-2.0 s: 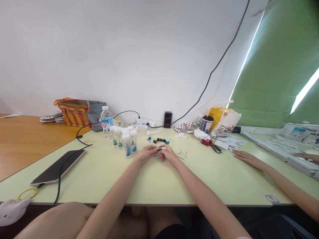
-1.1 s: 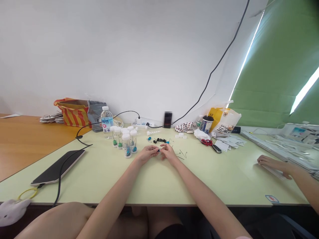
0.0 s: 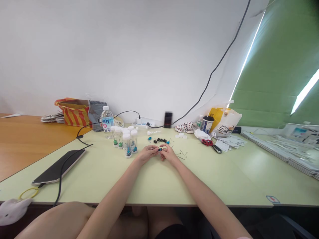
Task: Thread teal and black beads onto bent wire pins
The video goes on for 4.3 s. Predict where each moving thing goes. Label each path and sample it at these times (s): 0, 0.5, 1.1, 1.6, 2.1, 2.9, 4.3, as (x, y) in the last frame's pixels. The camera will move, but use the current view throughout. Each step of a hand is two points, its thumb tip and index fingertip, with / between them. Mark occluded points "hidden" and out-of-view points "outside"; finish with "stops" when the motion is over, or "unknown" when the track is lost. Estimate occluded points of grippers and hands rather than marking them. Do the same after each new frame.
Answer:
left hand: (158, 149)/(158, 149) (158, 148)/(159, 148) (158, 148)/(159, 148) (158, 149)/(159, 148) (158, 149)/(159, 148) (158, 149)/(159, 148) (155, 144)/(155, 138)

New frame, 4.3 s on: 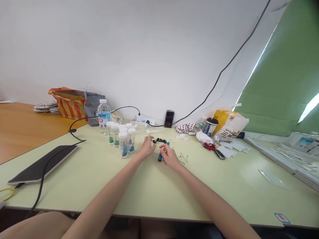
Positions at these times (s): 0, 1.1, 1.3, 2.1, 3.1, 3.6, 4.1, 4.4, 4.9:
teal and black beaded pin: (160, 158) (181, 145) (180, 145) (174, 148) (165, 153) (159, 148) (157, 148) (158, 150) (160, 152)
clear plastic tube: hidden hidden hidden (167, 149) (170, 152) (163, 145) (161, 146) (163, 149) (165, 151)
thin bent wire pin: hidden hidden hidden hidden hidden hidden (168, 158) (179, 147) (173, 150)
left hand: (154, 145)/(154, 139) (159, 142)/(161, 138) (161, 150)/(164, 145) (163, 153)/(166, 149) (165, 155)/(168, 150) (161, 150)/(161, 145) (158, 149)/(160, 145) (160, 151)/(162, 147) (163, 154)/(165, 149)
right hand: (161, 150)/(160, 150) (195, 142)/(190, 141) (195, 143)/(190, 141) (188, 144)/(182, 143) (182, 146)/(175, 150) (177, 151)/(177, 149) (171, 158)/(171, 158) (184, 149)/(184, 151) (177, 150)/(177, 151)

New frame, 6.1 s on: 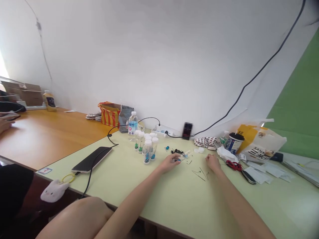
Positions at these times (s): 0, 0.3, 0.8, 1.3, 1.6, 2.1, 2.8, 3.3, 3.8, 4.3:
teal and black beaded pin: (176, 159) (175, 160) (178, 161) (178, 162) (179, 164) (180, 165) (180, 163) (166, 148) (157, 151) (157, 151)
clear plastic tube: (180, 157) (179, 158) (182, 161) (183, 163) (184, 165) (185, 166) (184, 162) (167, 144) (156, 145) (156, 145)
white tube cap: hidden (202, 158) (198, 158) (196, 158) (196, 161) (197, 163) (196, 156) (169, 136) (157, 136) (157, 136)
left hand: (181, 162)/(181, 157) (181, 161)/(182, 158) (183, 163)/(184, 159) (186, 166)/(185, 163) (186, 167)/(185, 164) (188, 168)/(187, 168) (186, 168)/(183, 164) (174, 152)/(173, 157) (178, 162)/(178, 162) (168, 160)/(169, 158)
right hand: (206, 158)/(207, 159) (198, 160)/(200, 156) (196, 160)/(194, 156) (195, 158)/(193, 161) (195, 159)/(193, 165) (196, 160)/(194, 167) (188, 155)/(190, 156) (165, 143)/(167, 141) (165, 148)/(162, 143) (170, 153)/(170, 148)

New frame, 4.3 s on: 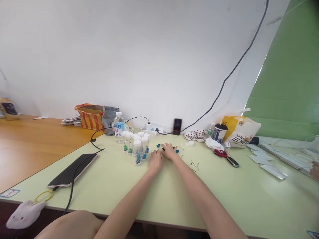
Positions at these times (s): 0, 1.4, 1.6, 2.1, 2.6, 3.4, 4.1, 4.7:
teal bead: (159, 145) (159, 145) (159, 145) (161, 150) (164, 156) (168, 157) stops
thin bent wire pin: hidden hidden hidden hidden (182, 157) (175, 151) (171, 152) (171, 153)
left hand: (160, 158)/(161, 156) (157, 158)/(158, 152) (161, 158)/(164, 151) (165, 159)/(166, 159) (166, 158)/(168, 156) (171, 161)/(170, 158) (171, 162)/(170, 159) (170, 157)/(172, 158)
right hand: (162, 151)/(161, 145) (166, 155)/(160, 153) (179, 150)/(175, 145) (183, 152)/(182, 154) (184, 148)/(183, 148) (175, 150)/(174, 150) (174, 152)/(172, 152) (176, 149)/(173, 148)

